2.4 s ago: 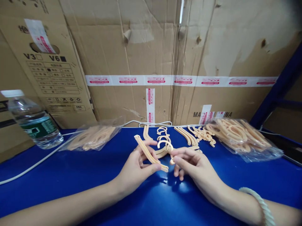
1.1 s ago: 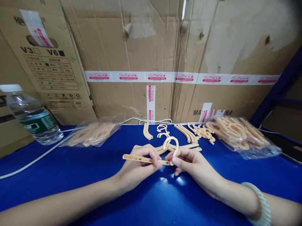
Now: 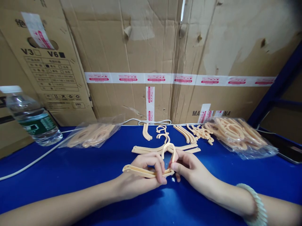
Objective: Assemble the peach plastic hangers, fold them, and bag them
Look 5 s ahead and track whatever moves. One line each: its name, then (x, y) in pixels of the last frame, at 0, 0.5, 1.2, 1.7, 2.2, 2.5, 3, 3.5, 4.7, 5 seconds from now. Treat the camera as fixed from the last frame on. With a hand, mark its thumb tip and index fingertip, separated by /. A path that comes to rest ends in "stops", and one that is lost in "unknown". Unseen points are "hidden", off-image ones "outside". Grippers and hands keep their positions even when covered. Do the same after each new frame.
peach plastic hanger arm: (146, 173) (147, 175) (151, 154) (153, 156) (151, 153) (151, 153) (150, 152) (151, 151) (151, 153) (150, 154)
peach plastic hanger hook: (171, 151) (170, 155) (173, 148) (171, 151) (169, 149) (169, 149) (169, 149) (167, 149) (159, 157) (158, 156)
peach plastic hanger arm: (183, 133) (183, 133) (183, 133) (183, 133) (183, 132) (183, 132) (181, 131) (175, 133) (183, 154) (182, 155)
left hand: (167, 180)/(160, 185) (166, 181)/(165, 186) (162, 162)/(154, 148) (168, 175)/(161, 155) (167, 171)/(159, 153) (167, 170)/(159, 153) (167, 169)/(158, 153) (166, 169)/(157, 152) (166, 173)/(159, 153) (167, 174)/(160, 164)
right hand: (166, 166)/(173, 168) (168, 169)/(174, 170) (168, 157)/(170, 165) (166, 166)/(166, 171) (188, 139)/(186, 140) (187, 141)/(184, 143) (195, 126)/(191, 129) (179, 152)/(177, 141) (169, 170)/(171, 164) (168, 173)/(169, 165)

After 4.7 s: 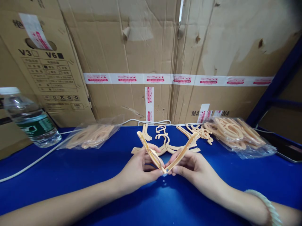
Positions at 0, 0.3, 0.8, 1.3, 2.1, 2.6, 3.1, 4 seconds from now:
peach plastic hanger arm: (150, 153) (150, 155) (149, 152) (142, 149) (138, 158) (149, 152) (149, 151) (152, 155)
peach plastic hanger hook: (158, 158) (157, 157) (161, 150) (157, 142) (162, 145) (163, 139) (164, 139) (161, 138)
peach plastic hanger arm: (183, 154) (182, 155) (185, 154) (185, 156) (183, 161) (182, 155) (182, 155) (179, 153)
left hand: (165, 174)/(158, 154) (166, 174)/(159, 164) (165, 171)/(159, 163) (162, 162)/(153, 156) (162, 180)/(169, 179) (162, 177)/(167, 169) (161, 177)/(167, 169) (153, 160)/(158, 154)
right hand: (169, 171)/(170, 165) (168, 174)/(169, 166) (167, 172)/(171, 166) (188, 160)/(188, 155) (192, 160)/(194, 159) (189, 153)/(185, 147) (185, 154)/(181, 149) (185, 152)/(182, 149)

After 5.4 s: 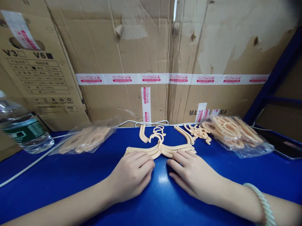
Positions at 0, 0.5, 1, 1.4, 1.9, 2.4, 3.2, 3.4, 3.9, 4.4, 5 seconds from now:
left hand: (152, 167)/(156, 170) (152, 168)/(155, 170) (150, 174)/(147, 183) (154, 173)/(154, 180) (153, 174)/(145, 186) (151, 174)/(146, 184) (150, 177)/(146, 186) (150, 177)/(148, 184) (155, 176)/(157, 178) (132, 139)/(135, 142) (140, 137)/(145, 139)
right hand: (170, 173)/(170, 171) (170, 172)/(170, 172) (171, 173)/(168, 174) (170, 173)/(168, 174) (170, 174)/(167, 173) (170, 174)/(168, 173) (170, 174)/(167, 173) (170, 175)/(167, 174) (171, 175)/(168, 175) (173, 138)/(168, 138) (153, 131)/(152, 127)

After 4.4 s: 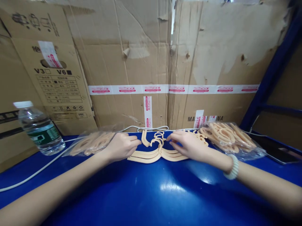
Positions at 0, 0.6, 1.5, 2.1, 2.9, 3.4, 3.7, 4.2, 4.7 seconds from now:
peach plastic hanger arm: (143, 139) (144, 141) (144, 142) (155, 155) (153, 162) (146, 163) (145, 163) (144, 171) (145, 174)
peach plastic hanger hook: (159, 135) (158, 135) (177, 144) (172, 165) (175, 150) (175, 152) (171, 152) (170, 153) (170, 156)
left hand: (135, 143)/(138, 145) (142, 141)/(147, 143) (143, 141)/(147, 144) (151, 156)/(161, 154) (163, 173)/(158, 157) (161, 171)/(152, 169) (160, 169)/(152, 170) (162, 175)/(155, 178) (163, 177)/(155, 180)
right hand: (172, 142)/(167, 142) (155, 135)/(154, 132) (173, 147)/(172, 149) (172, 159)/(166, 161) (167, 164)/(171, 153) (169, 163)/(168, 166) (167, 163)/(166, 167) (166, 165)/(168, 169) (165, 167)/(168, 173)

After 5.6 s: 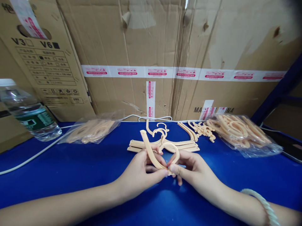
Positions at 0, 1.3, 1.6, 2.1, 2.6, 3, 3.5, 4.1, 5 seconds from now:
peach plastic hanger arm: (152, 156) (147, 151) (147, 150) (148, 151) (149, 154) (151, 156) (152, 156) (151, 157) (136, 144)
peach plastic hanger hook: (173, 151) (165, 144) (165, 144) (161, 148) (160, 159) (162, 161) (164, 160) (168, 150) (160, 132)
peach plastic hanger arm: (188, 131) (190, 123) (175, 126) (187, 141) (184, 150) (183, 154) (184, 155) (187, 155) (179, 152)
left hand: (170, 172)/(162, 154) (167, 165)/(155, 154) (168, 164)/(156, 154) (168, 167)/(158, 157) (170, 174)/(161, 163) (169, 173)/(163, 167) (170, 175)/(164, 168) (171, 173)/(159, 165) (155, 149)/(144, 147)
right hand: (167, 167)/(171, 171) (196, 124)/(189, 123) (197, 130)/(191, 131) (180, 158)/(176, 142) (174, 170)/(174, 161) (172, 173)/(173, 167) (171, 177)/(173, 168) (169, 175)/(174, 168) (188, 152)/(188, 149)

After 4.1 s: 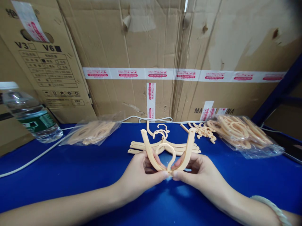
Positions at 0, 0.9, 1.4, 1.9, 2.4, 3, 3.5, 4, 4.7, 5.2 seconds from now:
peach plastic hanger arm: (152, 158) (137, 146) (145, 164) (136, 162) (140, 152) (135, 158) (138, 156) (146, 156) stops
peach plastic hanger hook: (168, 151) (160, 133) (168, 147) (167, 146) (168, 136) (167, 136) stops
peach plastic hanger arm: (188, 157) (180, 154) (182, 168) (182, 166) (181, 158) (181, 158) (183, 158) (180, 158) (184, 157) (184, 157)
left hand: (172, 175)/(160, 166) (156, 150)/(145, 148) (141, 146)/(137, 141) (163, 183)/(168, 184) (162, 184)/(168, 177) (162, 182)/(167, 175) (161, 182)/(166, 173) (162, 183)/(166, 174) (162, 180)/(167, 189) (166, 181)/(166, 189)
right hand: (171, 177)/(175, 170) (189, 154)/(189, 150) (192, 160)/(195, 159) (190, 162)/(191, 157) (189, 156)/(194, 158) (188, 156)/(192, 160) (193, 151)/(193, 157) (186, 158)/(187, 164) (178, 177)/(182, 185) (176, 178)/(183, 187)

